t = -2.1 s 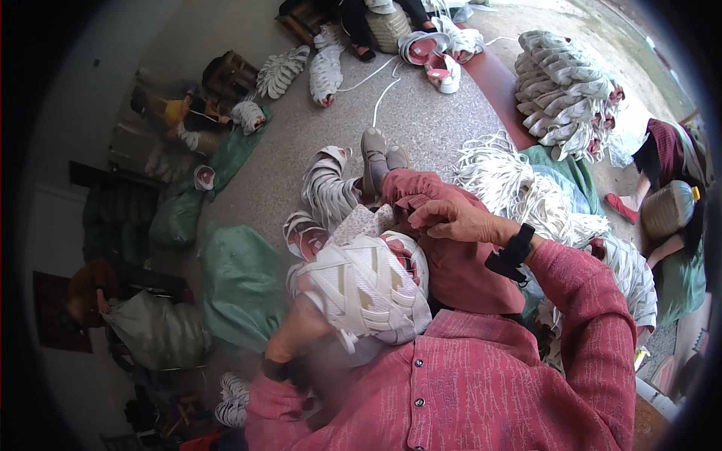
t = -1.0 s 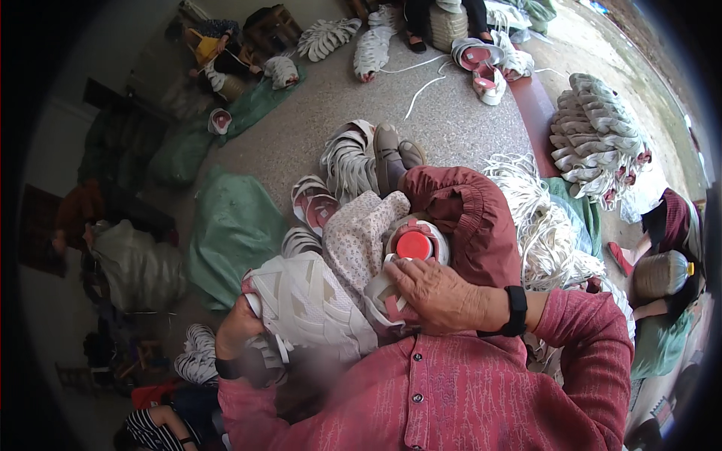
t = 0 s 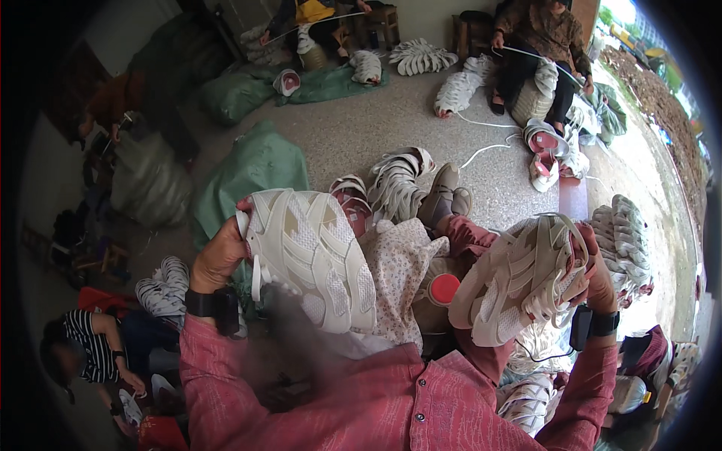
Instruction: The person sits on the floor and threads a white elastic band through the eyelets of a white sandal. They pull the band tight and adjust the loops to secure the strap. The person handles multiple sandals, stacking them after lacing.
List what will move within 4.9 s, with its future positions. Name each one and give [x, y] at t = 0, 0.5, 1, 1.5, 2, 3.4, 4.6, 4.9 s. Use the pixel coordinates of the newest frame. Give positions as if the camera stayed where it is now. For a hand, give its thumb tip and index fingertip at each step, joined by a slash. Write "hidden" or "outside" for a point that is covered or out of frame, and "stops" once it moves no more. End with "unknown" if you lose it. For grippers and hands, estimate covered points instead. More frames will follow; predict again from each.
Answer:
stack of laced white shoe uppers: [307, 259] [494, 300] [484, 298] [494, 232] [433, 155] [300, 234] [367, 258] [371, 258]
stack of laced white shoe uppers: [521, 276] [525, 306] hidden hidden hidden hidden hidden hidden
left hand: [266, 246]/[276, 213] [471, 286]/[492, 275] [460, 286]/[483, 269] [471, 201]/[473, 180] [441, 266]/[400, 166] [290, 248]/[300, 249] [351, 275]/[357, 279] [352, 273]/[351, 273]
right hand: [563, 267]/[559, 233] [520, 281]/[504, 250] [526, 293]/[510, 279] [526, 233]/[513, 205] [475, 134]/[454, 125] [402, 279]/[405, 275] [397, 308]/[380, 306] [399, 308]/[383, 307]

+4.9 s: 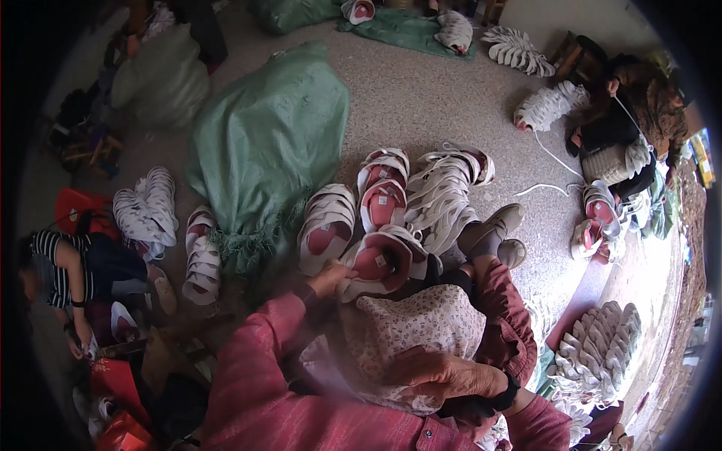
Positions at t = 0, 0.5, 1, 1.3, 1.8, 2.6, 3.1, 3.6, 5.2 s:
stack of laced white shoe uppers: [384, 262] [379, 230] [349, 254] [402, 262] [406, 258] [397, 250] [396, 252] [385, 213] [391, 229]
floral cloth: [406, 336] [413, 332] [409, 333] [417, 331] [413, 331] [416, 325] [419, 331] stops
left hand: [356, 271]/[355, 270] [355, 249]/[353, 239] [357, 286]/[356, 263] [379, 297]/[378, 270] [393, 279]/[390, 254] [391, 272]/[376, 249] [382, 275]/[382, 263] [366, 228]/[362, 210] [328, 217]/[323, 194]
right hand: [413, 398]/[395, 387] [414, 396]/[397, 386] [410, 395]/[397, 388] [411, 394]/[395, 385] [408, 394]/[391, 382] [439, 377]/[431, 359] [521, 355]/[525, 338] stops

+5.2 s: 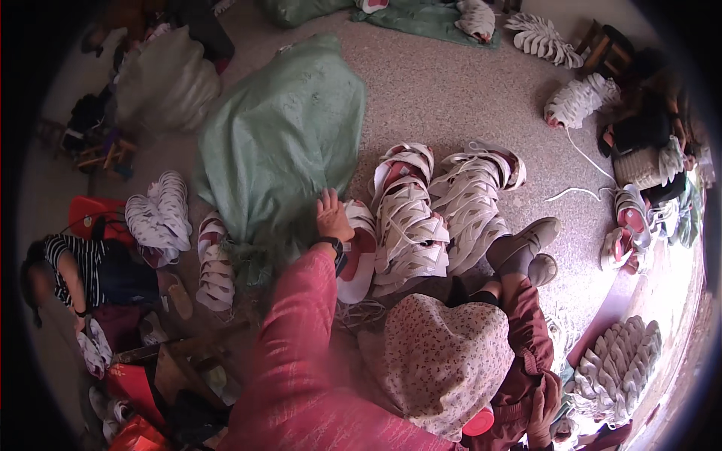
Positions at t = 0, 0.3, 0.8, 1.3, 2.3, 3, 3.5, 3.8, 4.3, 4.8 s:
stack of unlaced white shoe uppers: [357, 250] [353, 296] [269, 433] hidden outside outside [470, 435] [470, 435] [469, 439] [473, 432]
floral cloth: [442, 361] [442, 361] [442, 361] [442, 361] [442, 361] [442, 361] [398, 415] outside stops
left hand: [346, 226]/[341, 200] [345, 257]/[340, 233] [265, 294]/[235, 270] outside/[92, 376] [493, 403]/[487, 343] [448, 426]/[468, 382] outside/[351, 445] outside/[383, 450] [492, 428]/[531, 395] [494, 422]/[533, 389]
right hand: [541, 392]/[546, 375] [539, 391]/[544, 374] [506, 418]/[532, 391] outside outside/[494, 431] outside outside outside outside outside

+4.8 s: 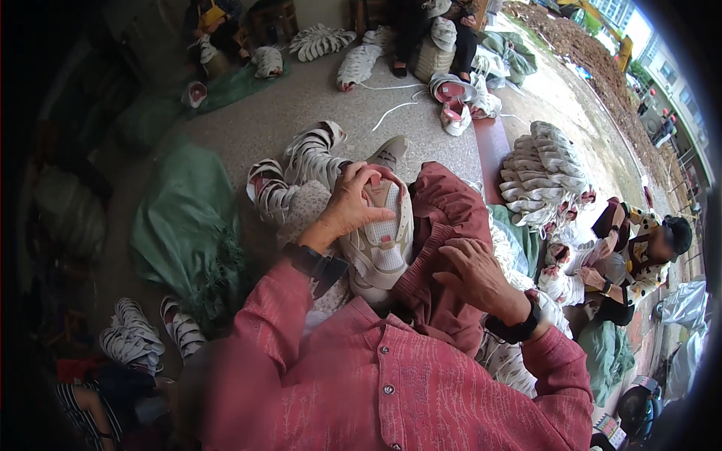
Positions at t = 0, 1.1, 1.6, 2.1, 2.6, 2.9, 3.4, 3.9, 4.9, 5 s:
left hand: [388, 218]/[379, 174] [389, 217]/[379, 174] [390, 217]/[380, 176] [390, 215]/[381, 179] [390, 217]/[379, 177] [388, 216]/[375, 180] [391, 218]/[382, 176] [356, 281]/[337, 213] [331, 192]/[323, 176] [363, 193]/[359, 171]
right hand: [441, 286]/[436, 264] [474, 269]/[461, 251] [428, 310]/[416, 284] [390, 304]/[388, 295] [430, 272]/[429, 264] [418, 276]/[427, 272] [414, 280]/[411, 259] [399, 184]/[392, 170] [365, 203]/[381, 175] [365, 203]/[388, 172]

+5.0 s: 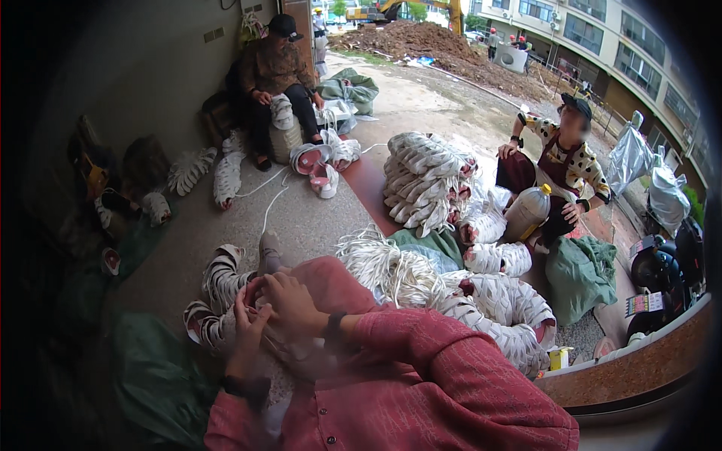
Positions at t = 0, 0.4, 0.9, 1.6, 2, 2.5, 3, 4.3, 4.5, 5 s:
stack of unlaced white shoe uppers: [284, 333] [289, 332] [289, 328] [295, 333] [301, 331] [296, 330] [300, 330] [289, 329] [293, 329] [286, 331]
left hand: [258, 303]/[249, 286] [253, 303]/[253, 285] [258, 305]/[258, 284] [269, 303]/[269, 285] [273, 301]/[265, 284] [271, 306]/[260, 285] [280, 310]/[264, 286] [262, 307]/[251, 282] [278, 302]/[273, 289] [255, 306]/[256, 306]
right hand: [264, 308]/[268, 275] [266, 309]/[268, 278] [268, 311]/[270, 277] [277, 306]/[277, 276] [284, 301]/[284, 273] [272, 291]/[271, 272] [282, 293]/[279, 276] [376, 267]/[370, 265] [430, 258]/[429, 261] [416, 298]/[415, 285]

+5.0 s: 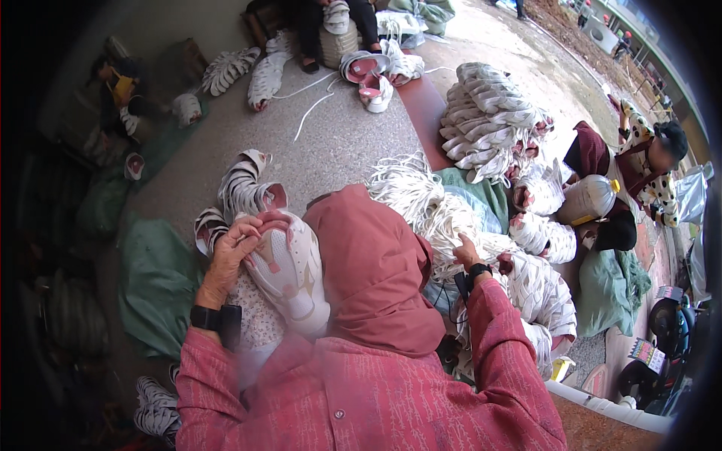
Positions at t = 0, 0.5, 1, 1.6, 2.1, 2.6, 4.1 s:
white shoelace: hidden [458, 244] [372, 192] [306, 243] [313, 238] [365, 296] [327, 332]
left hand: [255, 238]/[257, 238] [261, 237]/[264, 232] [281, 244]/[281, 208] [172, 331]/[192, 344] [150, 305]/[156, 294] [150, 328]/[152, 319] [295, 252]/[260, 204]
right hand: [455, 251]/[458, 235] [460, 252]/[460, 254] [389, 151]/[371, 173] [515, 117]/[510, 114] [523, 167]/[515, 165] [572, 218]/[570, 214] [294, 221]/[297, 211]

